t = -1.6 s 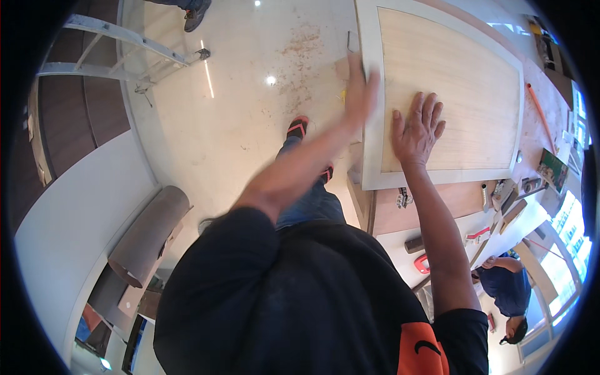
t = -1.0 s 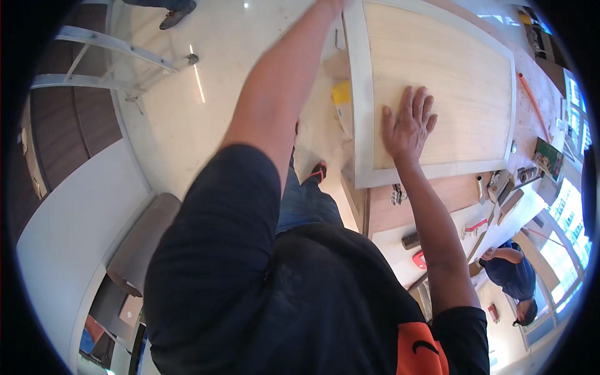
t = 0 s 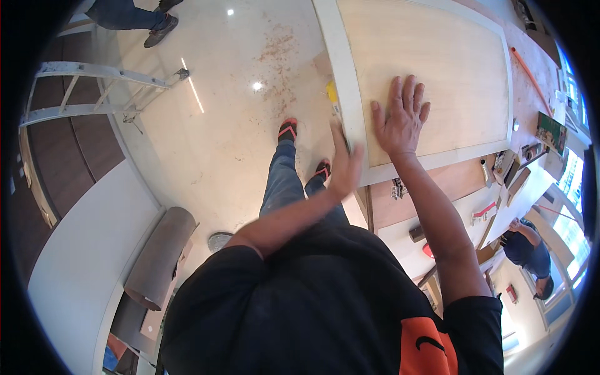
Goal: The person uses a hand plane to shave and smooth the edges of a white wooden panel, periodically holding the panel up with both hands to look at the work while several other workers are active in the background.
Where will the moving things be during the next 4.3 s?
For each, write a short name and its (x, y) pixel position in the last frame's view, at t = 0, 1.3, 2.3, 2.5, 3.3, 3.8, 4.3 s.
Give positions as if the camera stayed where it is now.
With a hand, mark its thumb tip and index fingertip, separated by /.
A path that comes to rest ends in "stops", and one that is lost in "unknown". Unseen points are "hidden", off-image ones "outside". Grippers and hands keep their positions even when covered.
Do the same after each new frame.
dark grey sanding block: (345, 141) (320, 143) (345, 149) (328, 92) (330, 104) (330, 101) (314, 154)
left hand: (357, 130)/(330, 112) (311, 117)/(326, 123) (326, 107)/(350, 115) (311, 69)/(341, 75) (315, 74)/(339, 81) (317, 74)/(340, 81) (310, 124)/(321, 140)

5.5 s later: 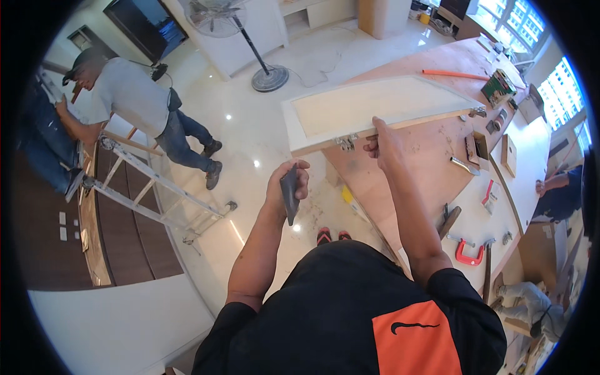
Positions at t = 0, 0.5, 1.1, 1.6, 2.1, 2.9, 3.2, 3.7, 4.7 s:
white-framed wooden cabinet door panel: (375, 106) (376, 101) (379, 101) (383, 101) (374, 104) (382, 144) stops
dark grey sanding block: (290, 193) (302, 225) (301, 228) (301, 229) (295, 228) (305, 199) (316, 182) (315, 160) (296, 133)
left hand: (293, 158)/(306, 165) (287, 202)/(301, 209) (298, 217)/(303, 214) (298, 219)/(301, 213) (289, 222)/(300, 214) (301, 187)/(309, 193) (318, 176)/(317, 177) (321, 154)/(309, 153) (301, 126)/(295, 126)
right hand: (377, 117)/(371, 132) (372, 100)/(367, 117) (372, 97)/(367, 113) (372, 98)/(367, 115) (377, 111)/(372, 122) (397, 194)/(405, 202) (352, 164)/(361, 151) (329, 138)/(337, 119) (327, 138)/(334, 118)

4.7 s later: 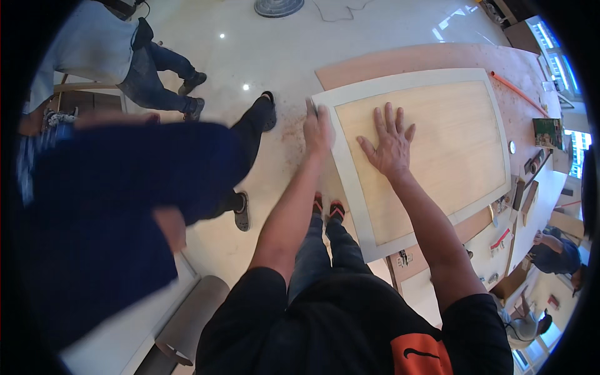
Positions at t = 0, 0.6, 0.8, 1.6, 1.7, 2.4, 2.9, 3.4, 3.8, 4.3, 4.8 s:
dark grey sanding block: (313, 110) (329, 134) (330, 138) (335, 154) (314, 115) (313, 117) (352, 213) (360, 246) (349, 213) (358, 246) (281, 284)
left hand: (324, 105)/(313, 97) (337, 124)/(316, 115) (338, 128)/(317, 118) (345, 139)/(321, 127) (330, 115)/(308, 108) (325, 111)/(314, 107) (365, 206)/(349, 189) (372, 237)/(352, 218) (365, 209)/(344, 187) (369, 240)/(352, 219) (278, 261)/(264, 253)
right hand: (361, 135)/(380, 106) (366, 137)/(384, 109) (365, 136)/(383, 107) (367, 137)/(385, 108) (361, 135)/(379, 106) (356, 134)/(374, 105) (364, 158)/(382, 128) (368, 196)/(378, 168) (367, 195)/(376, 168) (364, 193)/(374, 166) (341, 242)/(349, 210)

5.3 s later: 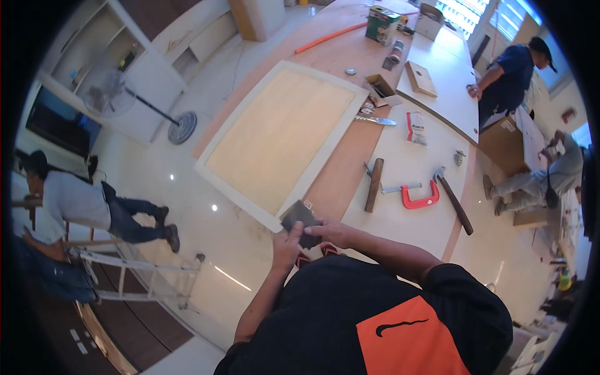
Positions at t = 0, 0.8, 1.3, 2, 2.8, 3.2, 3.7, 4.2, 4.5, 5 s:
white-framed wooden cabinet door panel: (279, 141) (279, 141) (282, 137) (305, 145) (312, 150) (325, 153) (387, 158) (404, 183) (414, 184) (384, 151)
dark grey sanding block: (301, 223) (360, 177) stops
left hand: (291, 220)/(299, 222) (207, 192)/(211, 198) (207, 172)/(216, 173) (224, 192)/(228, 193) (242, 175)/(251, 185) (251, 180)/(258, 184) (299, 158)/(301, 164) (340, 164)/(330, 169) (357, 161)/(345, 162) (270, 198)/(269, 207)
right hand: (304, 232)/(301, 230) (313, 194)/(328, 190) (299, 197)/(305, 207) (341, 206)/(350, 210) (371, 206)/(380, 214) (384, 213)/(393, 225) (415, 257)/(413, 268) (423, 270)/(420, 280) (438, 261)/(432, 272) (372, 238)/(383, 241)

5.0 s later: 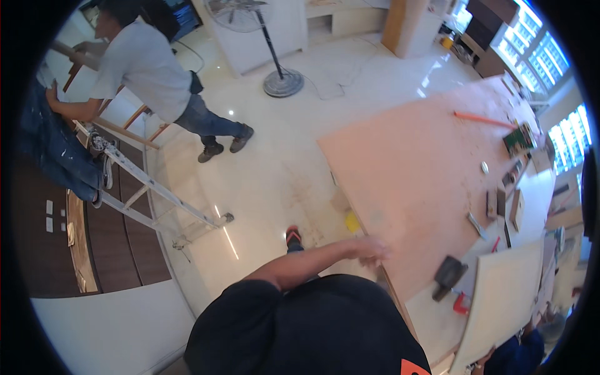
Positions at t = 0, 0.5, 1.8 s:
white-framed wooden cabinet door panel: (504, 295) (518, 251) hidden
left hand: (391, 253)/(380, 256) (259, 124)/(259, 133) (217, 20)/(218, 17)
right hand: (434, 326)/(434, 328) (358, 236)/(363, 247) (199, 42)/(194, 44)

